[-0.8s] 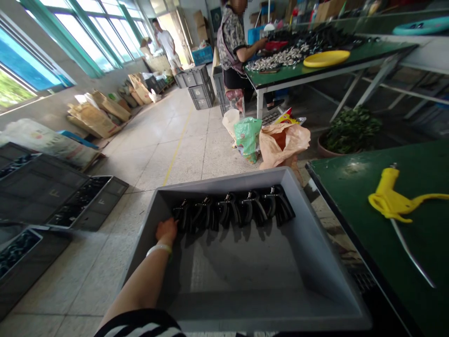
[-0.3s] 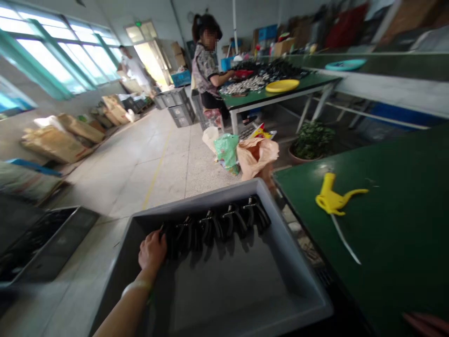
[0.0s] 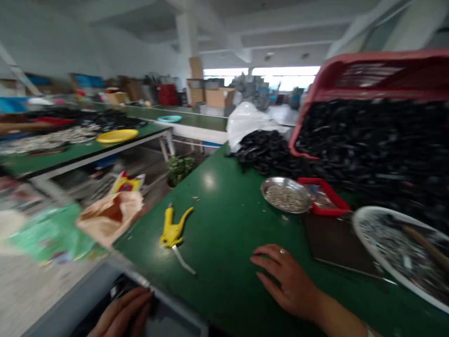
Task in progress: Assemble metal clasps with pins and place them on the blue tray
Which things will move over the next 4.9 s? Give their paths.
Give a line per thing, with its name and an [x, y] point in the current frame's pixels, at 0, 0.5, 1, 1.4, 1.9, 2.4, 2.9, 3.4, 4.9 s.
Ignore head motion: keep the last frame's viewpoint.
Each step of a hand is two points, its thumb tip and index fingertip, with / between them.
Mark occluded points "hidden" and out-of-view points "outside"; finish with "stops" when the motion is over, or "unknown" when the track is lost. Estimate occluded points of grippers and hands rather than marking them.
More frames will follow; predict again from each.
small metal clasp: hidden hidden outside outside outside [437, 268] [423, 268] [411, 266] [424, 253]
small metal pin: hidden hidden hidden hidden [406, 248] [422, 262] [413, 264] [403, 262] hidden
left hand: [145, 315]/[151, 295] [368, 290]/[378, 286] [382, 269]/[375, 270] [409, 256]/[407, 253] [419, 253]/[416, 253] [431, 267]/[419, 267] [409, 260]/[407, 263] [406, 265]/[402, 267] [394, 241]/[410, 262]
right hand: [264, 273]/[252, 261] outside outside outside outside outside/[441, 269] [442, 271]/[427, 270] [431, 269]/[418, 268] outside

